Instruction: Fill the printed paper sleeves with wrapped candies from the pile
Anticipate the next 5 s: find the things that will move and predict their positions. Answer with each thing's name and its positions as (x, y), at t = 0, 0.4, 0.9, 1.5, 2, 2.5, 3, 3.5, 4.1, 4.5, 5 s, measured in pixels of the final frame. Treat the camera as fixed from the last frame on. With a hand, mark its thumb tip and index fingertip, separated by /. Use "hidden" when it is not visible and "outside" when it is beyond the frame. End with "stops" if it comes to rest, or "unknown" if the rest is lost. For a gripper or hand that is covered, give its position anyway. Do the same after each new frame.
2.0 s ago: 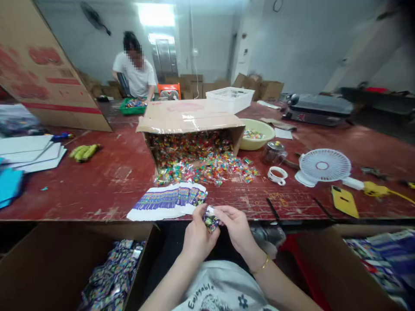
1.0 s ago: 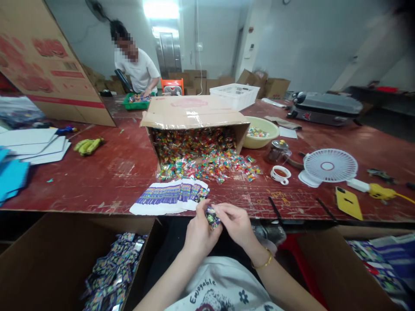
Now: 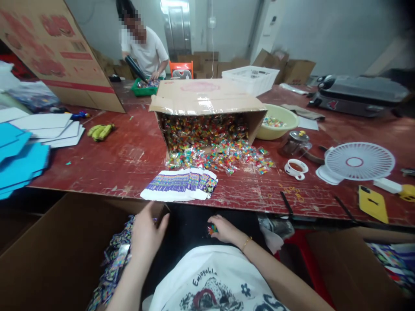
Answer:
purple printed paper sleeve: (210, 183) (210, 183) (211, 185) (227, 213) (225, 212) (220, 214) (224, 212) (215, 212) (223, 205) (217, 203) (227, 208)
colorful wrapped candy: (212, 230) (237, 206) hidden hidden hidden hidden hidden hidden hidden hidden hidden
left hand: (165, 214)/(153, 202) (212, 189)/(206, 180) (211, 187)/(204, 177) (223, 221)/(224, 214) (227, 218)/(217, 197) (224, 219)/(210, 198) (227, 218)/(215, 195) (216, 200)/(211, 198) (226, 200)/(219, 191) (228, 206)/(216, 197) (229, 212)/(221, 200)
right hand: (214, 236)/(209, 225) (229, 204)/(226, 203) (205, 174)/(212, 177) (230, 209)/(227, 206) (228, 196)/(227, 196) (224, 210)/(217, 204) (225, 211)/(219, 202) (240, 178)/(240, 169) (244, 190)/(238, 189) (248, 193)/(242, 185) (251, 188)/(249, 187)

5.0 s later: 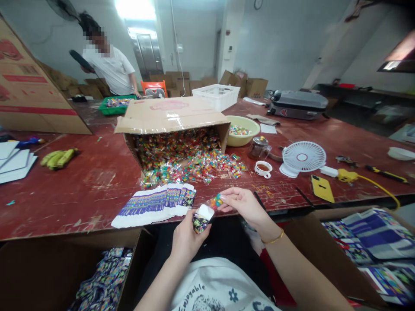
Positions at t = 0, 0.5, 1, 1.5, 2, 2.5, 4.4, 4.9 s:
purple printed paper sleeve: (201, 221) (201, 221) (199, 224) (199, 222) (194, 220) (156, 240) hidden hidden
purple printed paper sleeve: hidden hidden (187, 198) (187, 198) (187, 198) (187, 198) (199, 230) (193, 207)
colorful wrapped candy: (216, 202) (207, 209) hidden hidden hidden hidden hidden hidden
left hand: (207, 224)/(199, 213) (205, 225)/(198, 207) (206, 227)/(196, 217) (203, 226)/(193, 207) (203, 225)/(190, 208) (163, 240)/(153, 228) (198, 238)/(194, 212) (192, 215)/(185, 206)
right hand: (220, 197)/(220, 196) (213, 199)/(214, 201) (202, 211)/(199, 202) (202, 214)/(198, 210) (196, 228)/(193, 217) (167, 261)/(166, 208) unknown

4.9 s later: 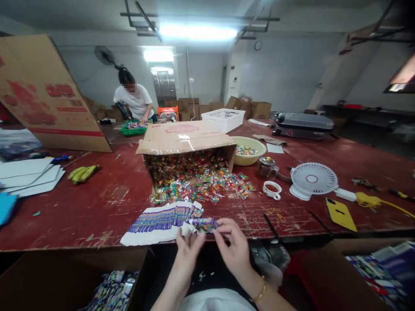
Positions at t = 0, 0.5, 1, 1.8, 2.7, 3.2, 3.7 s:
purple printed paper sleeve: (203, 225) (194, 244) (203, 240) (206, 242) (198, 241) hidden hidden
purple printed paper sleeve: hidden (196, 213) (196, 213) (196, 213) (196, 213) (195, 213) (215, 245)
colorful wrapped candy: hidden (217, 191) (221, 212) hidden hidden hidden hidden
left hand: (201, 234)/(194, 224) (202, 238)/(191, 228) (211, 245)/(202, 229) (213, 245)/(204, 230) (209, 244)/(197, 227) (154, 257)/(130, 244) (216, 261)/(212, 232)
right hand: (213, 240)/(211, 239) (216, 195)/(214, 193) (223, 204)/(218, 210) (209, 226)/(210, 221) (194, 285)/(195, 234) (190, 222)/(198, 208) (219, 241)/(212, 228)

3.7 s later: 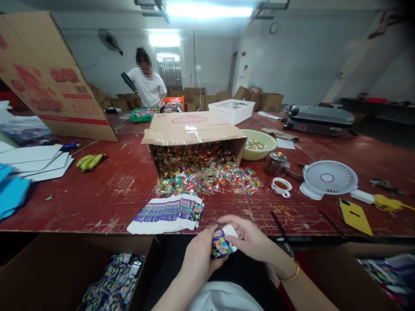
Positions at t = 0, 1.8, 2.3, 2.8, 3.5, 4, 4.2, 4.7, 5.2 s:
purple printed paper sleeve: (222, 243) (211, 237) (209, 233) (218, 235) (221, 235) (221, 240) (215, 236) (217, 237) (183, 237)
colorful wrapped candy: hidden (254, 187) (251, 189) (239, 214) (227, 224) hidden hidden hidden hidden
left hand: (222, 258)/(219, 228) (211, 226)/(212, 228) (220, 233)/(210, 227) (223, 240)/(217, 232) (227, 241)/(215, 223) (225, 242)/(214, 219) (223, 239)/(213, 225) (219, 242)/(210, 219) (187, 240)/(179, 229)
right hand: (227, 239)/(219, 225) (233, 212)/(231, 213) (252, 183)/(255, 189) (240, 201)/(244, 206) (228, 214)/(231, 220) (228, 230)/(227, 239) (222, 225)/(217, 220) (220, 227)/(216, 222) (205, 227)/(205, 216)

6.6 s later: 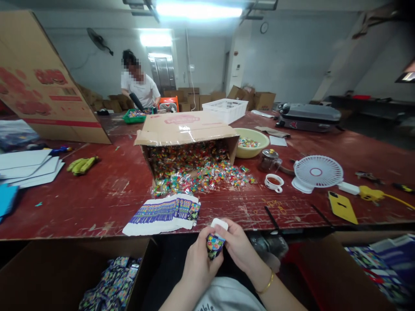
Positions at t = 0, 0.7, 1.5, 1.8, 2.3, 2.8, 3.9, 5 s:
purple printed paper sleeve: (215, 242) (207, 239) (186, 231) (191, 232) (199, 239) (192, 235) (201, 233) (202, 236)
colorful wrapped candy: hidden hidden (206, 187) (222, 195) (217, 214) (215, 221) (204, 221) hidden
left hand: (218, 250)/(213, 229) (217, 246)/(205, 220) (194, 226)/(190, 223) (202, 226)/(195, 221) (211, 228)/(202, 222) (203, 228)/(196, 226) (206, 239)/(197, 217) (208, 239)/(196, 217)
right hand: (217, 225)/(217, 228) (212, 234)/(208, 228) (207, 187)/(206, 184) (220, 191)/(222, 194) (217, 206)/(217, 210) (217, 212)/(215, 216) (202, 219)/(204, 221) (205, 225)/(202, 223)

